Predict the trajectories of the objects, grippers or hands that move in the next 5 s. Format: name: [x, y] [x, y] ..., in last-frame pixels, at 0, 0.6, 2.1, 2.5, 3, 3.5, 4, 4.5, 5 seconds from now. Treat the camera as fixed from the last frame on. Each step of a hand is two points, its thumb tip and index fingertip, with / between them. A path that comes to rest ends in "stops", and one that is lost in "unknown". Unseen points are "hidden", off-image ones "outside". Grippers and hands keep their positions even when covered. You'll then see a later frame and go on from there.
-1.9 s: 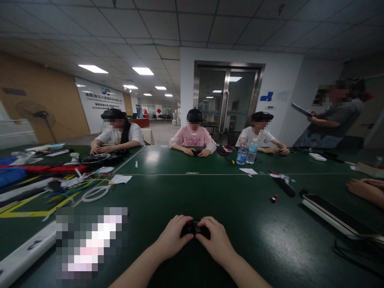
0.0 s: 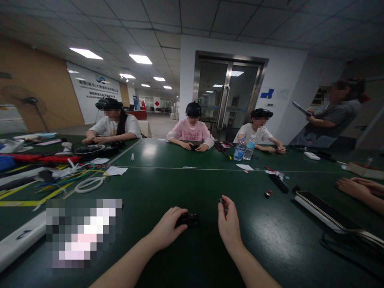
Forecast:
small black and red plug-in part: [222, 202] [213, 207] [191, 219] stops
right hand: [221, 205]/[222, 196] [212, 210]/[212, 203] [193, 226]/[189, 215] [194, 226]/[191, 217] [195, 226]/[192, 216] [194, 226]/[192, 217] stops

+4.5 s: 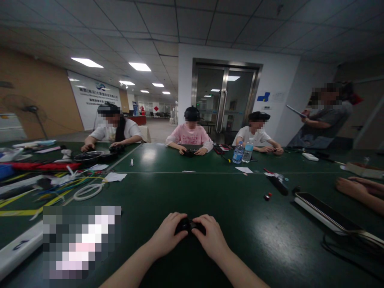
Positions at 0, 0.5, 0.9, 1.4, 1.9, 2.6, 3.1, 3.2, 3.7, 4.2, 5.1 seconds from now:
small black and red plug-in part: [193, 225] [193, 225] [193, 225] [209, 213] [225, 204] [225, 205] [195, 223] [194, 225] stops
right hand: [195, 230]/[192, 223] [195, 230]/[191, 225] [195, 230]/[192, 224] [207, 217]/[206, 209] [222, 207]/[223, 200] [222, 207]/[223, 200] [197, 228]/[194, 221] [195, 230]/[191, 223] stops

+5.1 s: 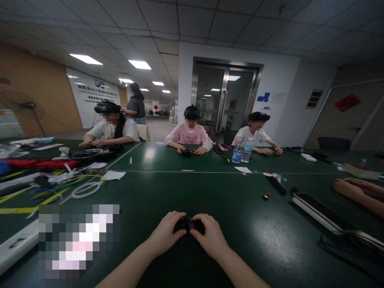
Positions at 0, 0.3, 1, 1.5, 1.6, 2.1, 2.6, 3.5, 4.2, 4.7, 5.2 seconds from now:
small black and red plug-in part: [191, 224] [192, 223] [192, 224] [191, 224] [191, 225] [192, 225] [202, 215] [224, 200] [211, 210] [192, 225] [192, 221]
right hand: [193, 231]/[192, 221] [193, 230]/[192, 218] [193, 230]/[192, 218] [194, 230]/[192, 224] [193, 231]/[192, 224] [194, 231]/[192, 225] [202, 220]/[200, 213] [225, 203]/[224, 198] [210, 214]/[209, 207] [192, 231]/[189, 224] [195, 227]/[190, 222]

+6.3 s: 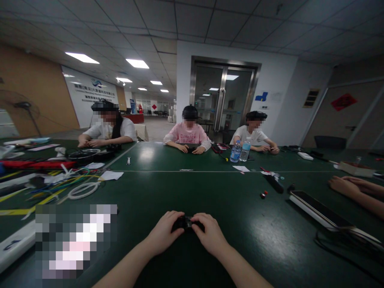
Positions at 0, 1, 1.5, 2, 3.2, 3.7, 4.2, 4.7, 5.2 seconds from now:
right hand: [194, 226]/[190, 222] [194, 226]/[190, 223] [195, 225]/[191, 221] [194, 223]/[192, 224] [189, 232]/[188, 225] [191, 230]/[187, 225] stops

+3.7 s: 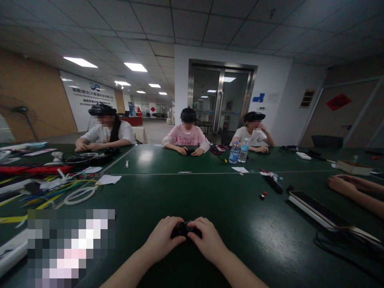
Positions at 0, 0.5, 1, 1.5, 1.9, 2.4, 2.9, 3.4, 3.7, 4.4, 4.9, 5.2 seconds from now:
small black and red plug-in part: [190, 228] [191, 228] [190, 227] [189, 227] [189, 228] [202, 216] [221, 204] [226, 201] [224, 202] [221, 203] [221, 204] [216, 206]
left hand: [183, 240]/[184, 225] [182, 237]/[184, 223] [183, 239]/[183, 225] [181, 236]/[184, 222] [180, 235]/[185, 221] stops
right hand: [190, 234]/[186, 228] [192, 234]/[189, 222] [190, 233]/[188, 226] [192, 235]/[187, 227] [190, 236]/[187, 229] [201, 220]/[198, 215] [219, 206]/[219, 199] [224, 204]/[225, 195] [221, 205]/[224, 196] [219, 208]/[221, 197] [219, 207]/[221, 198] [214, 211]/[214, 201]

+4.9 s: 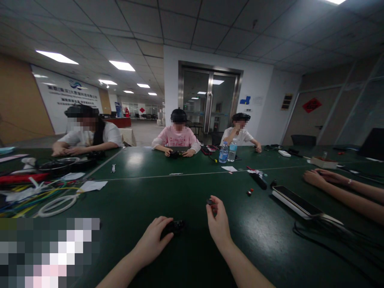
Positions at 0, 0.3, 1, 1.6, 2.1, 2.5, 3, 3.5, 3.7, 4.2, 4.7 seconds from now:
small black and red plug-in part: [211, 202] [206, 205] [180, 228] [180, 228] [179, 227] [179, 226] [180, 226] [180, 228] [180, 229] [181, 226] [199, 211]
right hand: [208, 206]/[210, 197] [205, 210]/[205, 200] [180, 236]/[177, 227] [181, 235]/[177, 228] [185, 233]/[180, 223] [184, 231]/[180, 226] [182, 229]/[180, 225] [181, 233]/[178, 227] [182, 234]/[178, 228] [183, 231]/[180, 226] [198, 214]/[197, 207]

